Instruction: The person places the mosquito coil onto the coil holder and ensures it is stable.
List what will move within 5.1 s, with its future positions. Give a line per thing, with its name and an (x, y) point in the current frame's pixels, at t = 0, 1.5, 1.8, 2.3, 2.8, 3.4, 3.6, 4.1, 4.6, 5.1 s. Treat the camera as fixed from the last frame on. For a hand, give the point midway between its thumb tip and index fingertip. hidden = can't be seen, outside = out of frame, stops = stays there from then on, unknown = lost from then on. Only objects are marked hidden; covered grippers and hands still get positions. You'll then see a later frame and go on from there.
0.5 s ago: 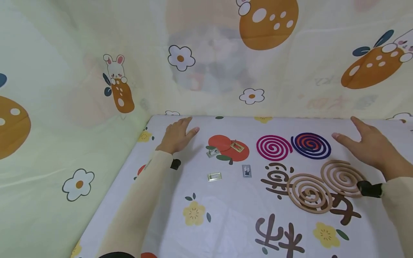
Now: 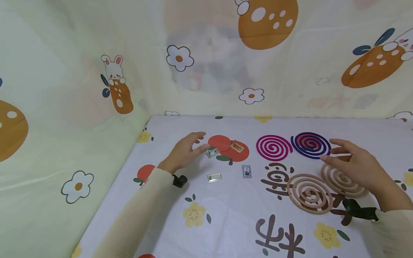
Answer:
tan spiral mosquito coil: (310, 193) (308, 196) (306, 196) (305, 197) (302, 196) (294, 190) (290, 188) (280, 184) stops
small metal coil holder: (247, 171) (246, 172) (246, 173) (247, 179) (248, 181) (248, 183) (248, 183) (249, 184) (253, 186) (253, 187)
left hand: (214, 139) (254, 175) (254, 177) (250, 177) (251, 179) (252, 181) (252, 181) (253, 182) (257, 183) (260, 188)
right hand: (329, 148) (317, 184) (314, 183) (315, 186) (310, 184) (300, 175) (296, 173) (288, 171) stops

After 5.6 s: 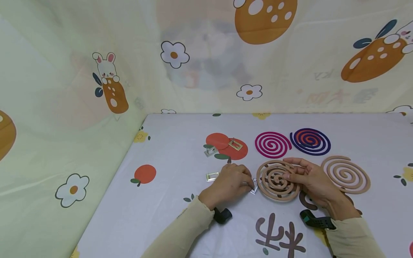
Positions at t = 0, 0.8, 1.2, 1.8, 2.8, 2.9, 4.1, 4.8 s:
tan spiral mosquito coil: (278, 181) (278, 181) (278, 181) (279, 180) (279, 180) (278, 180) (273, 182) (268, 184)
left hand: (258, 186) (256, 183) (258, 188) (260, 186) (260, 188) (260, 188) (259, 194) (261, 197)
right hand: (286, 167) (286, 168) (286, 167) (286, 167) (286, 167) (286, 167) (281, 168) (275, 169)

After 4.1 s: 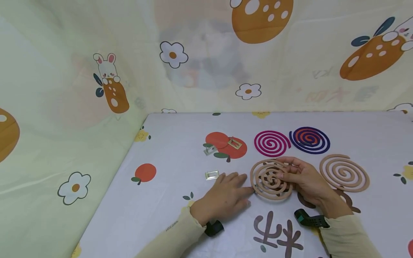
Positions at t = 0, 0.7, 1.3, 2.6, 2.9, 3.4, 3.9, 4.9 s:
tan spiral mosquito coil: (272, 181) (266, 182) (262, 183) (260, 184) stops
right hand: (280, 166) (273, 167) (270, 168) (268, 171) stops

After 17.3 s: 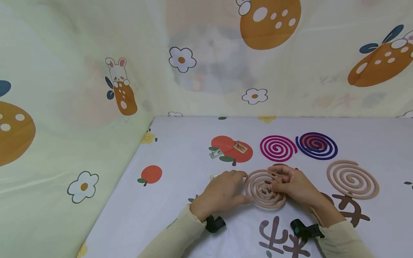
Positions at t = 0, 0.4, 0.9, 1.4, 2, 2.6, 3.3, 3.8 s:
tan spiral mosquito coil: (266, 189) (267, 190) (268, 190) (275, 185) (283, 178) (289, 173) (292, 172) (292, 172)
left hand: (255, 187) (263, 187) (264, 190) (270, 184) (279, 176) (286, 171) (290, 169) (289, 170)
right hand: (272, 176) (273, 175) (273, 190) (282, 186) (289, 178) (297, 175) stops

